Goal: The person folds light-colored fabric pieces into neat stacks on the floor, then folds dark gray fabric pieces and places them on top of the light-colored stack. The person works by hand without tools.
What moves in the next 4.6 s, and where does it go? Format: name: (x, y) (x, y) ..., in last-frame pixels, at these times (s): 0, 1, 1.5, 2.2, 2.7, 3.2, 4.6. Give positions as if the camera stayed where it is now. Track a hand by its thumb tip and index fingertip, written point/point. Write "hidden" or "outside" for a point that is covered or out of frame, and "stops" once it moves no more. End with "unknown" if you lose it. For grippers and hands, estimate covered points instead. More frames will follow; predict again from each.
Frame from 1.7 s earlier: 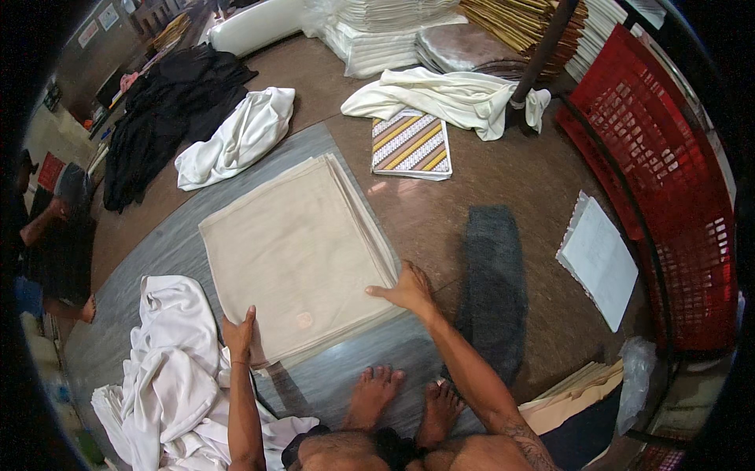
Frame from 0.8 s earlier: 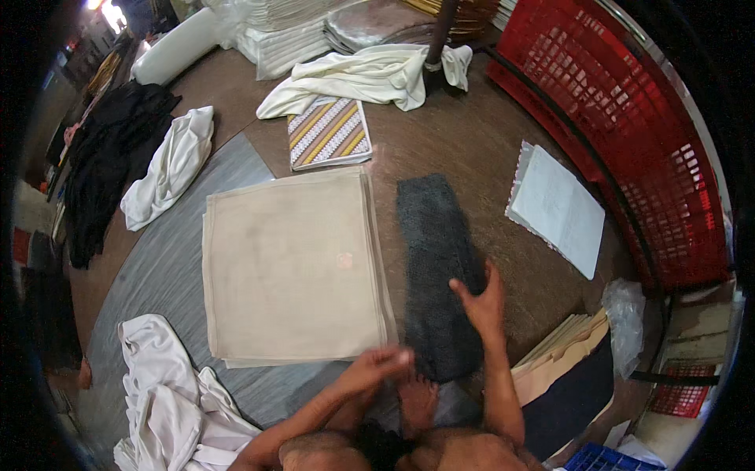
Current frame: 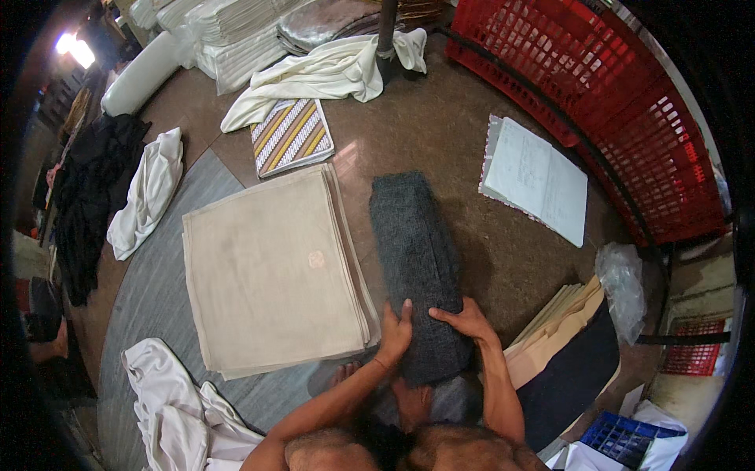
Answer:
stack of dark gray fabric strips: (419, 273) (425, 246) (433, 247) (422, 249) (430, 250) (439, 250) (434, 261)
bundle of dark gray fabric strips: hidden hidden hidden hidden (430, 282) (538, 176) (498, 219)
left hand: (408, 300)/(397, 296) (418, 282)/(414, 280) (443, 286)/(433, 285) (424, 283)/(422, 291) (408, 249)/(436, 250) (486, 110)/(491, 108) (437, 301)/(427, 301)
right hand: (431, 313)/(443, 294) (441, 294)/(467, 258) (482, 255)/(475, 257) (433, 304)/(447, 279) (448, 357)/(446, 341) (558, 283)/(568, 253) (464, 309)/(488, 291)

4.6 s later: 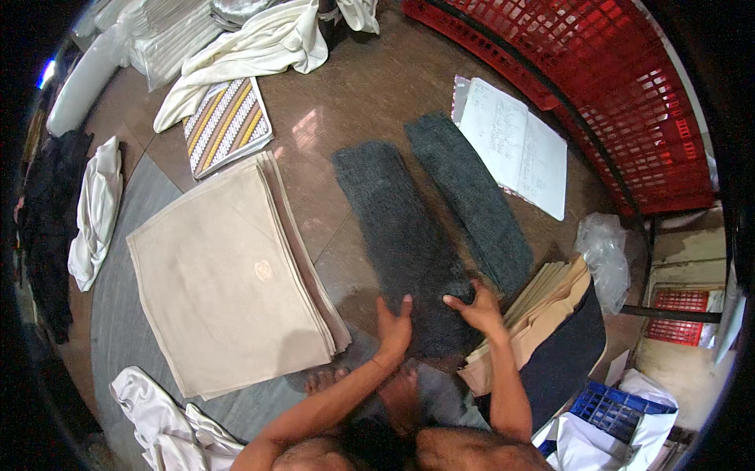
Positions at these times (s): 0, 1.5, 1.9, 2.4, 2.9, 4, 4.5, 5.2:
stack of dark gray fabric strips: (403, 247) (400, 249) (412, 255) (404, 247) (412, 255) (412, 264) (403, 262) (410, 255)
dark gray fabric piece: hidden (429, 246) (476, 151) (472, 208) stops
left hand: (410, 294)/(399, 292) (405, 299)/(405, 296) (408, 298)/(410, 297) (401, 311)/(395, 307) (399, 306)/(397, 304) (384, 299)/(383, 291) (394, 307)/(411, 308) (414, 316)/(414, 312)
right hand: (440, 302)/(465, 276) (452, 283)/(473, 240) (531, 191)/(544, 147) (448, 288)/(468, 272) (450, 296)/(469, 277) (457, 303)/(452, 285) (431, 311)/(465, 284) (446, 303)/(456, 274)

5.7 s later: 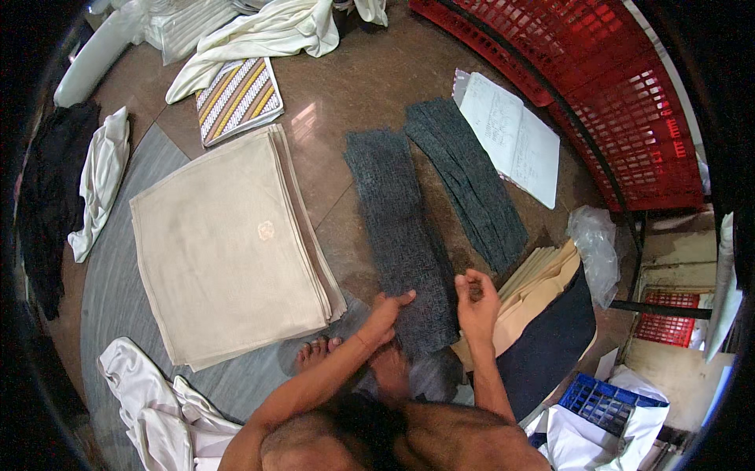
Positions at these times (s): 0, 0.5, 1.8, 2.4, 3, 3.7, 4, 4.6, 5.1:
stack of dark gray fabric strips: (401, 238) (400, 240) (404, 252) (413, 265) (422, 183) (390, 205) (411, 187) (390, 211) (385, 216)
left hand: (411, 289)/(416, 286) (401, 278)/(417, 282) (400, 272)/(420, 277) (391, 214)/(408, 219) (340, 98)/(346, 88) (338, 147)/(335, 138) (324, 130)/(327, 117) (311, 154)/(313, 147) (310, 180)/(322, 166)
right hand: (453, 278)/(463, 270) (447, 270)/(438, 268) (429, 327)/(422, 310) (455, 348)/(463, 336) (500, 312)/(505, 297) (454, 268)/(468, 262) (469, 280)/(482, 272) (458, 294)/(466, 281) (444, 282)/(465, 263)

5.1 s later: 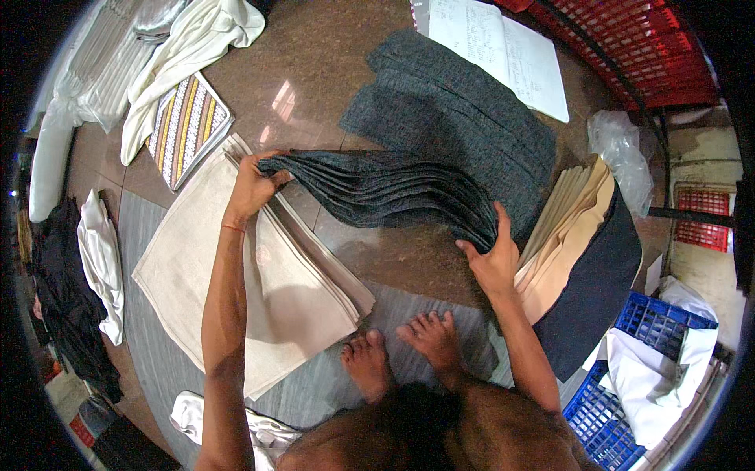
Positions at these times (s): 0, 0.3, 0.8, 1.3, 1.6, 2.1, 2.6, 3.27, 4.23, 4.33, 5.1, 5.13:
stack of dark gray fabric strips: (383, 188) (372, 170) (382, 193) (394, 181) (394, 181) (401, 199) (393, 211) (390, 211) (395, 210) (391, 209) (384, 214) (387, 214)
left hand: (288, 179)/(295, 159) (249, 146)/(244, 134) (305, 124)/(286, 121) (291, 153)/(288, 137) (268, 169)/(262, 144) (293, 140)/(289, 122) (296, 148)/(286, 125) (292, 143)/(282, 152) (334, 178)/(296, 146) (323, 173)/(296, 156) (279, 151)/(269, 147) (280, 152)/(270, 147)
right hand: (471, 240)/(490, 213) (501, 251)/(509, 235) (482, 232)/(500, 239) (483, 233)/(495, 226) (492, 251)/(508, 238) (497, 251)/(511, 240) (475, 253)/(496, 246) (468, 264)/(476, 266) (478, 262)/(481, 268) (472, 264)/(475, 267) (456, 260)/(469, 271) (455, 260)/(468, 271)

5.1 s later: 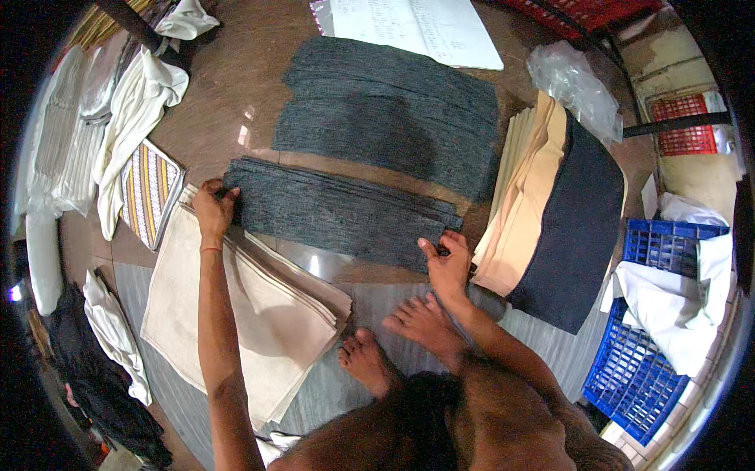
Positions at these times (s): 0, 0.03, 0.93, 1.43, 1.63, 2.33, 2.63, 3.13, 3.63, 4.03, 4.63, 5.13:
stack of dark gray fabric strips: (340, 215) (343, 215) (344, 215) (346, 212) (345, 212) (346, 212) (346, 211) (295, 222) stops
thin bundle of dark gray fabric strips: hidden hidden hidden hidden hidden hidden hidden (305, 207) (313, 187) (346, 201) (346, 206) (338, 136)
left hand: (235, 186)/(226, 185) (236, 186)/(227, 185) (237, 195)/(238, 194) (230, 188)/(227, 189) (222, 186)/(223, 191) (259, 200)/(249, 191) (250, 202)/(251, 201) (262, 208)/(246, 213) (175, 184)/(177, 186) (249, 198)/(248, 184) (235, 201)/(236, 194) (214, 199)/(206, 190)
right hand: (426, 240)/(443, 248) (425, 240)/(442, 247) (447, 230)/(455, 239) (457, 228)/(461, 233) (457, 230)/(462, 232) (457, 230)/(464, 232) (441, 236)/(466, 218) (333, 239)/(337, 166) (453, 217)/(464, 199) (461, 221)/(465, 206) (455, 216)/(454, 208) (483, 225)/(495, 214)

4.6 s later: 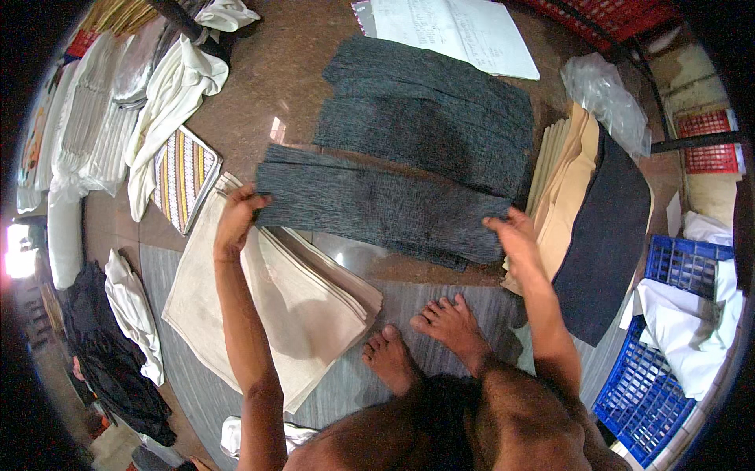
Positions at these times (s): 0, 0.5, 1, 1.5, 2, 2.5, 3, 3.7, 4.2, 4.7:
stack of dark gray fabric strips: (383, 235) (383, 235) (383, 235) (383, 235) (383, 235) (383, 235) (383, 235) (383, 235) (383, 235) (319, 223)
thin bundle of dark gray fabric strips: (380, 205) (378, 135) (383, 181) (288, 320) (215, 277) (210, 281) (212, 275) (213, 273) (209, 277) (204, 275)
left hand: (269, 194)/(270, 187) (250, 190)/(242, 181) (282, 186)/(280, 183) (199, 370)/(208, 375) (179, 340)/(190, 336) (223, 325)/(180, 293) (209, 335)/(176, 293) (201, 356)/(157, 329) (240, 297)/(194, 268) (243, 310)/(200, 293)
right hand: (485, 220)/(485, 212) (514, 229)/(526, 219) (484, 220)/(489, 216) (383, 259)/(384, 241) (231, 215)/(248, 189) (250, 258)/(203, 234) (255, 252)/(209, 227) (282, 198)/(265, 146) (248, 210)/(249, 190) (399, 243)/(396, 178)

